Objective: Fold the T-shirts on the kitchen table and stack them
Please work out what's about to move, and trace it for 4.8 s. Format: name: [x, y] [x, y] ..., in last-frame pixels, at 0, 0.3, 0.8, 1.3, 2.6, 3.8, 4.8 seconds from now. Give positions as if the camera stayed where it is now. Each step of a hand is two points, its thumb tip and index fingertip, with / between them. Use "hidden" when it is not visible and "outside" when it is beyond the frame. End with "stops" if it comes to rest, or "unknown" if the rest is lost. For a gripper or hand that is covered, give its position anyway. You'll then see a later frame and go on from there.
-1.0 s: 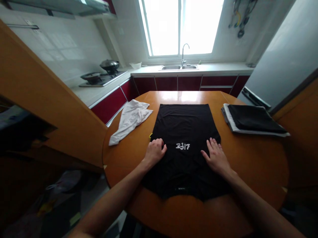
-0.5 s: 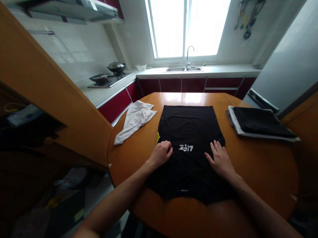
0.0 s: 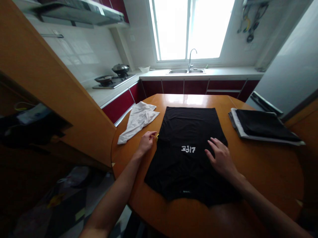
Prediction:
left hand: [153, 135]/[157, 133] [160, 137]/[160, 138] [160, 138]/[160, 135] [164, 141]/[169, 137] [167, 139]/[166, 140] [169, 147]/[170, 136] [169, 147]/[167, 137]
right hand: [206, 149]/[206, 140] [170, 142]/[170, 136] [167, 141]/[168, 138] [173, 149]/[175, 148] [173, 171]/[173, 170] [165, 182]/[166, 162] [171, 177]/[170, 160]

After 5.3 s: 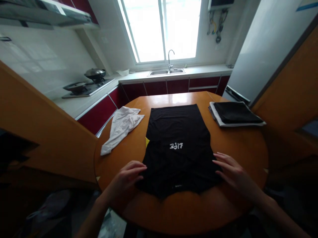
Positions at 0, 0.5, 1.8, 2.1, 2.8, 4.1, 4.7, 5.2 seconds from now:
black T-shirt with yellow and white print: [177, 142] [177, 144] [179, 151] [181, 157] [178, 137] [178, 134] stops
left hand: [142, 175]/[147, 169] [144, 191]/[149, 189] [135, 198]/[140, 200] [136, 198]/[139, 203] [148, 132]/[148, 134] [145, 142]/[143, 143] [145, 159]/[143, 161] [170, 141]/[170, 133]
right hand: [219, 170]/[212, 163] [217, 183]/[212, 183] [234, 194]/[230, 197] [241, 192]/[238, 195] [205, 127]/[206, 130] [211, 135]/[212, 138] [217, 152]/[219, 157] [186, 139]/[186, 131]

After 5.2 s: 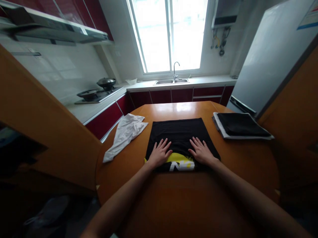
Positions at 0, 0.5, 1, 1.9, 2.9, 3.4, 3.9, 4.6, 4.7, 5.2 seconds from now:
black T-shirt with yellow and white print: [180, 144] [180, 144] [180, 144] [180, 145] [180, 144] [180, 144] [180, 144] [181, 145] [181, 145] [181, 156]
left hand: [172, 151]/[172, 142] [169, 148]/[168, 140] [153, 140]/[153, 136] [152, 143]/[151, 144] [169, 152]/[169, 143] [160, 153]/[162, 145] [146, 166]/[149, 157] [144, 174]/[152, 171] [145, 173]/[151, 172] [137, 187]/[144, 185]
right hand: [188, 149]/[189, 141] [193, 146]/[194, 138] [213, 138]/[212, 137] [209, 142]/[210, 143] [190, 149]/[192, 140] [201, 157]/[194, 148] [233, 150]/[228, 146] [221, 166]/[216, 165] [221, 166]/[216, 166] [233, 183]/[229, 183]

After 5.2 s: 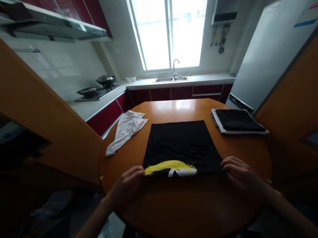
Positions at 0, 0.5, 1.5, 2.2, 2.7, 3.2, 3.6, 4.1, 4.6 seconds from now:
black T-shirt with yellow and white print: [180, 148] [183, 158] [180, 147] stops
left hand: [139, 176]/[146, 175] [133, 167]/[137, 166] [152, 136]/[153, 136] [176, 144]/[174, 136] [180, 151]/[180, 142] [179, 150]/[179, 142] [176, 140]/[176, 136] [175, 142]/[173, 134] [167, 137]/[163, 130]
right hand: [228, 172]/[224, 172] [236, 155]/[233, 155] [202, 129]/[202, 131] [185, 140]/[186, 133] [182, 151]/[181, 142] [195, 146]/[196, 138] [193, 140]/[195, 132] [184, 137]/[187, 131] [196, 135]/[199, 130]

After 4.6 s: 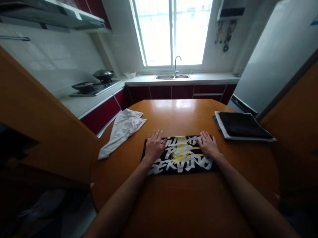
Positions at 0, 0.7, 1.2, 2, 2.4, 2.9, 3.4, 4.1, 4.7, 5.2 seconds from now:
left hand: [166, 141]/[163, 133] [177, 153]/[175, 143] [170, 146]/[169, 138] [180, 160]/[181, 149] [179, 159]/[181, 149] [180, 158]/[181, 148] [148, 143]/[145, 143] [152, 148]/[148, 150] [152, 149]/[149, 138] [151, 152]/[153, 138]
right hand: [198, 139]/[201, 133] [182, 153]/[181, 142] [190, 143]/[192, 133] [186, 147]/[187, 139] [187, 147]/[187, 139] [189, 145]/[189, 138] stops

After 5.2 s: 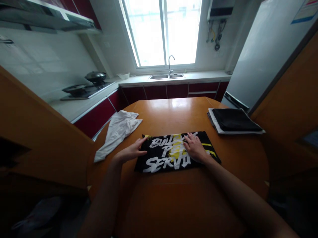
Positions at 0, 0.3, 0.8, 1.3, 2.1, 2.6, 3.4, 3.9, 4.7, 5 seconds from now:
black T-shirt with yellow and white print: [175, 152] [178, 151] [189, 151] [192, 153] [197, 148] stops
left hand: [147, 151]/[148, 137] [153, 144]/[153, 131] [186, 136]/[184, 124] [203, 145]/[200, 124] [193, 146]/[194, 137] [192, 146]/[192, 137] [197, 144]/[200, 136] [207, 138]/[210, 134] [192, 142]/[194, 134] [196, 153]/[194, 141]
right hand: [184, 143]/[184, 137] [184, 141]/[183, 136] [193, 129]/[186, 133] [194, 139]/[196, 139] [209, 142]/[204, 139] [208, 142]/[204, 138] [204, 152]/[204, 141] [229, 144]/[226, 135] [200, 137]/[199, 129] [196, 136]/[196, 129]

